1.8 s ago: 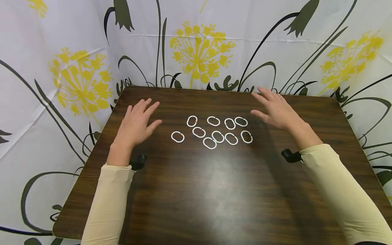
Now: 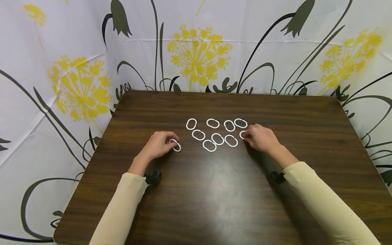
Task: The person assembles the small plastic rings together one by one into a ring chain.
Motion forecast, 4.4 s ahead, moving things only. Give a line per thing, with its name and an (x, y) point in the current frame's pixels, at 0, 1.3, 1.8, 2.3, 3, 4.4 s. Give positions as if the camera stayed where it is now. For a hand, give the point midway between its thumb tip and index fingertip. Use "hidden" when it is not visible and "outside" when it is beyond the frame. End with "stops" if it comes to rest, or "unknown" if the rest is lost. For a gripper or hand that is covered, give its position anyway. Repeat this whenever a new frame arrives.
white plastic ring: (175, 145) (194, 139) (201, 139) (199, 141) (196, 143) (192, 141)
white plastic ring: (245, 135) (211, 130) (203, 136) (205, 135) (198, 135) (195, 134)
left hand: (171, 142) (184, 138) (190, 139) (187, 141) (185, 137) (182, 134)
right hand: (237, 139) (205, 127) (198, 133) (200, 132) (195, 135) (207, 155)

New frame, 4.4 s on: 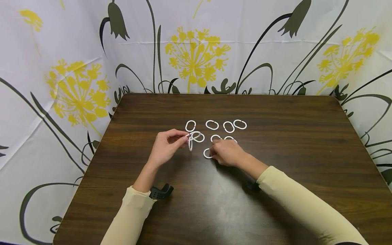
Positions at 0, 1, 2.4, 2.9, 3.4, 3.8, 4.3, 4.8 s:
white plastic ring: (190, 143) (192, 142) (192, 145) (192, 152) (196, 148) (182, 155) (186, 155) (188, 149)
white plastic ring: (194, 135) (195, 136) (196, 138) (192, 143) (191, 142) (183, 144) (186, 145) (187, 144)
white plastic ring: (209, 153) (207, 133) (199, 133) (196, 131) (192, 134) stops
right hand: (206, 157) (201, 132) (194, 132) (193, 132) (191, 135) (198, 137) (187, 137) (179, 140)

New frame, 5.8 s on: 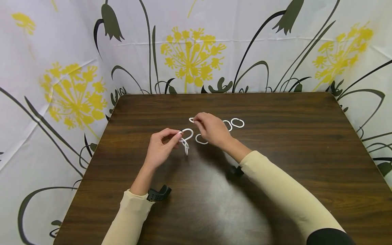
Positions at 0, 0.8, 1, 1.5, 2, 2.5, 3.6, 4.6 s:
white plastic ring: (194, 120) (193, 120) (191, 126) (192, 132) (194, 132) (193, 125) (184, 128) (185, 130)
right hand: (187, 122) (188, 116) (186, 122) (186, 127) (187, 126) (188, 122) (191, 137) (197, 146)

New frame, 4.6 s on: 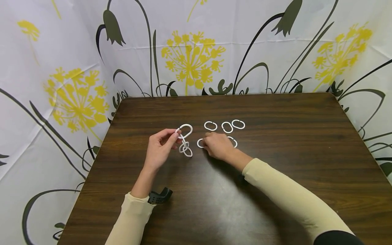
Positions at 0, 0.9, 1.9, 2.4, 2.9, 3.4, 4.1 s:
white plastic ring: (188, 152) (188, 151) (192, 150) (192, 150) (193, 150) (197, 150) (197, 150)
white plastic ring: (184, 147) (184, 147) (187, 145) (188, 145) (189, 146) (192, 144) (189, 146)
white plastic ring: (183, 142) (182, 141) (185, 139) (186, 139) (186, 139) (191, 138) (187, 142)
white plastic ring: (203, 143) (202, 122) (188, 124) (191, 126) (195, 120) (188, 120) (185, 126)
right hand: (198, 148) (193, 126) (183, 121) (186, 123) (191, 118) (185, 121) (194, 124)

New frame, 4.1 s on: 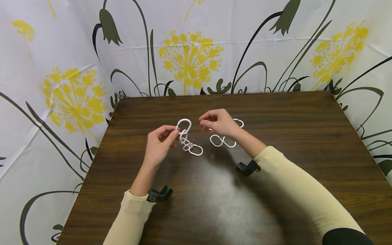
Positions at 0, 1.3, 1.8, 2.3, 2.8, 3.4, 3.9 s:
white plastic ring: (184, 127) (187, 131) (186, 131) (187, 131) stops
white plastic ring: hidden (210, 130) (211, 129) (209, 127) (197, 107) (188, 124) (191, 127)
right hand: (193, 124) (205, 134) (205, 134) (203, 124) (192, 106) (183, 119) (185, 123)

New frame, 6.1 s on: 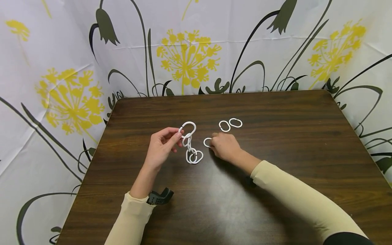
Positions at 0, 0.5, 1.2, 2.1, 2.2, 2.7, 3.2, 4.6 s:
white plastic ring: (209, 142) (208, 137) (198, 113) (190, 127) (190, 128) (192, 129) (196, 124) (186, 123)
right hand: (205, 148) (202, 137) (191, 112) (185, 124) (185, 124) (187, 126) (191, 121) (217, 142)

